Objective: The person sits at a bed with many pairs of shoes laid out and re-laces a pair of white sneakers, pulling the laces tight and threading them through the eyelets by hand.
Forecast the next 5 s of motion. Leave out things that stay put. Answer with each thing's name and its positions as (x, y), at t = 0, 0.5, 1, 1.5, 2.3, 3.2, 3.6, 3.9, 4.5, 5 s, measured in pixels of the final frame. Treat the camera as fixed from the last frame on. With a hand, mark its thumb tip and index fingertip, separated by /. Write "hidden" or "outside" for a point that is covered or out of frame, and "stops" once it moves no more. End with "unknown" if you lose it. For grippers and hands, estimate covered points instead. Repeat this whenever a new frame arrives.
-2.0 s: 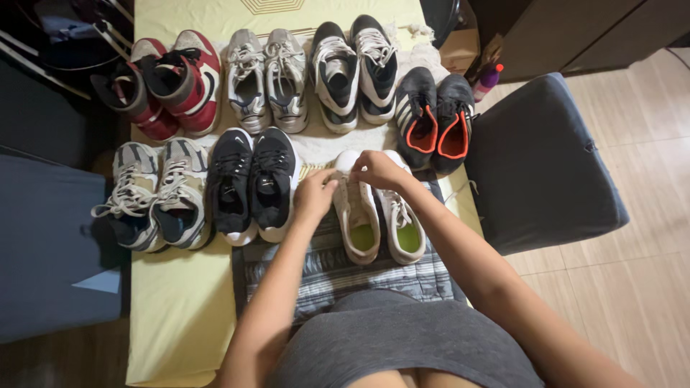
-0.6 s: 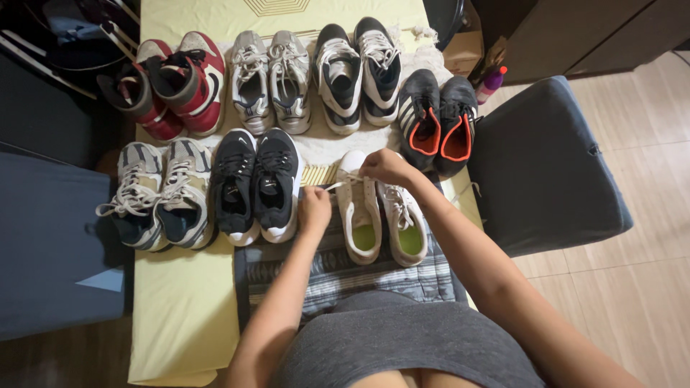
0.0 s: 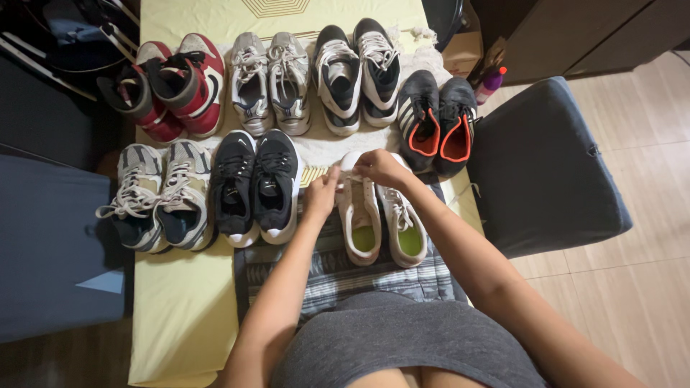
white shoelace: (349, 179) (347, 182) (339, 184) (332, 188) (346, 177) (347, 177) (348, 178) (347, 179) (347, 179) (339, 181)
left hand: (338, 169)/(337, 186) (335, 185)/(335, 188) (314, 188)/(310, 192) (297, 198)/(293, 202) (337, 183)/(341, 182) (337, 186)/(338, 180) (340, 184)/(341, 179) (342, 184)/(337, 187) (343, 182)/(341, 192) (321, 180)/(316, 182)
right hand: (355, 171)/(358, 170) (375, 170)/(382, 164) (362, 208)/(378, 200) (364, 210)/(376, 198) (355, 181)/(354, 178) (352, 185)/(354, 181) (355, 188)/(355, 187) (354, 190)/(354, 186) (353, 187)/(354, 180) (372, 179)/(378, 175)

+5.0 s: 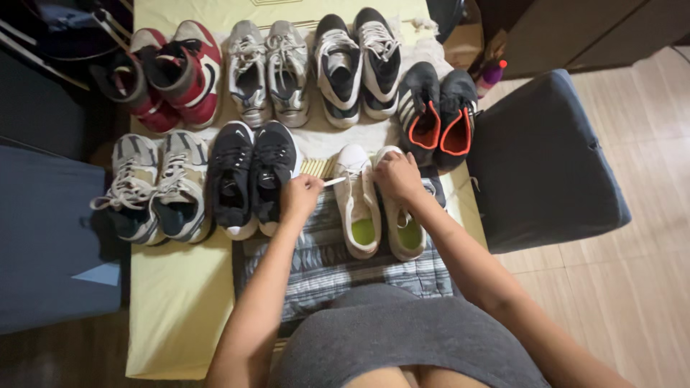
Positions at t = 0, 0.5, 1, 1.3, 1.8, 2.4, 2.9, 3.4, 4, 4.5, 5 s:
white shoelace: (340, 179) (350, 177) (350, 180) (345, 180) (356, 178) (366, 173) (373, 176) stops
left hand: (322, 178)/(317, 180) (358, 195)/(344, 189) (351, 198)/(345, 198) (333, 189)/(333, 191) (351, 176)/(349, 169) (356, 175)/(355, 171) (367, 172)/(364, 175) (367, 178)/(366, 181) (368, 174)/(365, 178) (369, 175)/(366, 178) (369, 180)/(367, 180)
right hand: (373, 177)/(379, 173) (376, 174)/(377, 168) (362, 192)/(358, 183) (378, 196)/(382, 194) (364, 184)/(376, 183) (376, 179)/(382, 178) (382, 179)/(383, 176) (382, 179)/(384, 177) (382, 180)/(384, 178) (381, 178)/(381, 177) (376, 181)/(378, 176)

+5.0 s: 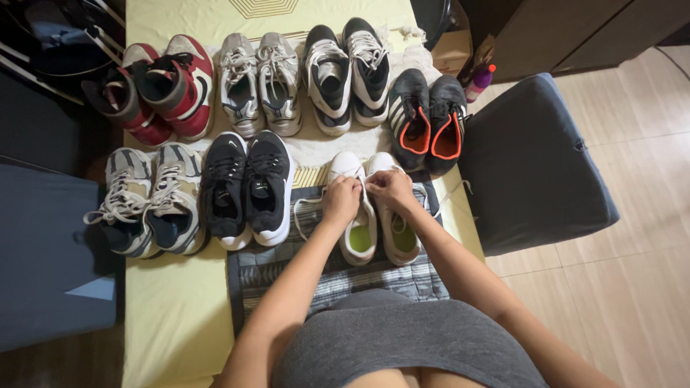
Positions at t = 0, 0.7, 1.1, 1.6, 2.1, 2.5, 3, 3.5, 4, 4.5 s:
white shoelace: (363, 182) (356, 179) (389, 171) (362, 184) (345, 188) (359, 184) (357, 189) (359, 186) (357, 183) (355, 176)
left hand: (360, 186)/(358, 187) (353, 221)/(335, 206) (353, 222)/(335, 208) (352, 223)/(334, 208) (353, 227)/(336, 213) (351, 228)/(336, 212) (353, 227)/(336, 213) (354, 227)/(337, 213) (349, 217)/(337, 205) (351, 173)/(351, 168)
right hand: (367, 187)/(369, 182) (377, 178)/(379, 179) (455, 151)/(458, 150) (381, 174)/(381, 166) (355, 188)/(354, 182) (377, 183)/(374, 183) (374, 195)/(377, 191) (377, 182)/(376, 186) (365, 180)/(363, 181) (354, 174)/(355, 169)

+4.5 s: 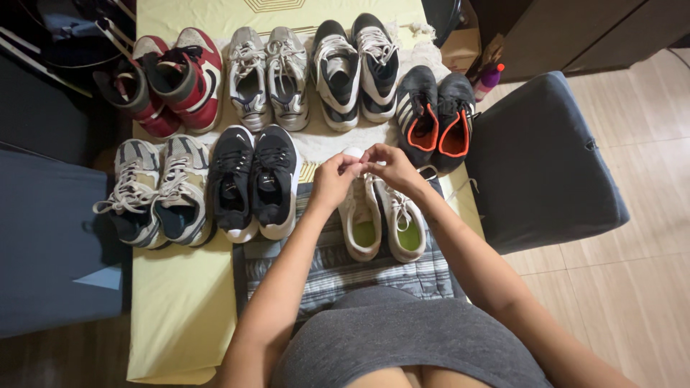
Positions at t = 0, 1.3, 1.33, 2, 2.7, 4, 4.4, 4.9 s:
left hand: (360, 165)/(359, 161) (357, 173)/(354, 170) (358, 173)/(355, 170) (348, 182)/(345, 180) (360, 205)/(352, 191) (358, 190)/(348, 179) (359, 184)/(358, 183) (363, 186)/(361, 183)
right hand: (362, 167)/(363, 162) (411, 180)/(407, 171) (412, 181)/(409, 172) (428, 179)/(431, 169) (388, 182)/(390, 179) (373, 183)/(374, 179) stops

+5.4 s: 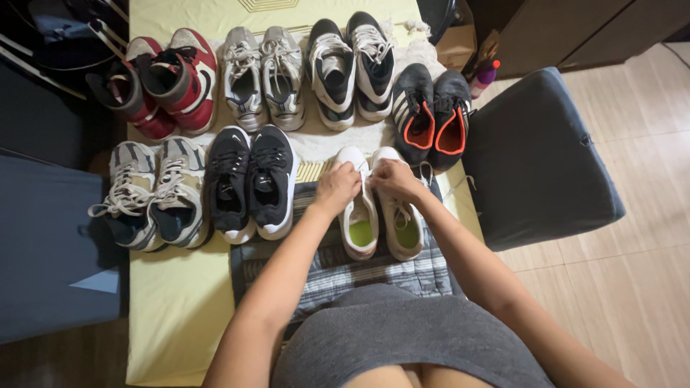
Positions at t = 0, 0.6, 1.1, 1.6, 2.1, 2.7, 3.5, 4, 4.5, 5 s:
white shoelace: (364, 177) (373, 176) (397, 169) (412, 163) (444, 158) (469, 174) (339, 189) (339, 191) (339, 191) (343, 183)
left hand: (361, 183)/(357, 182) (363, 185)/(359, 186) (349, 204)/(337, 192) (353, 211)/(343, 198) (352, 212)/(342, 199) (347, 208)/(338, 200) (332, 201)/(332, 197) (331, 200)/(331, 198) (333, 201)/(333, 198) (333, 189)/(332, 190)
right hand: (371, 181)/(374, 180) (380, 175)/(383, 173) (441, 155)/(434, 161) (496, 135)/(481, 150) (616, 116)/(585, 130) (573, 140)/(573, 127) (349, 193)/(352, 187) stops

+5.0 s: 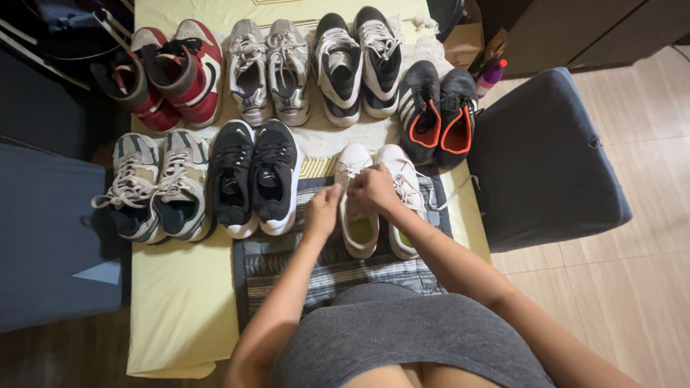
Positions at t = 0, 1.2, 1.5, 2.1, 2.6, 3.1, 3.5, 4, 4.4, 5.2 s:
white shoelace: (348, 180) (338, 185) (322, 182) (274, 186) (253, 191) (343, 185) (353, 183) (355, 183) (355, 182) (357, 178)
left hand: (338, 186)/(338, 186) (305, 178)/(307, 181) (272, 178)/(272, 177) (170, 193)/(169, 189) (125, 201)/(126, 195) (331, 188)/(330, 176) (344, 190)/(343, 190) (340, 192)/(338, 190) (344, 191)/(343, 191) (339, 192)/(330, 188)
right hand: (350, 192)/(353, 186) (351, 190)/(357, 183) (352, 189)/(358, 182) (357, 191)/(363, 185) (361, 187)/(360, 183) (361, 186)/(359, 180) (362, 186)/(360, 179) (372, 172)/(372, 170) (367, 184)/(367, 177) (364, 204)/(370, 180)

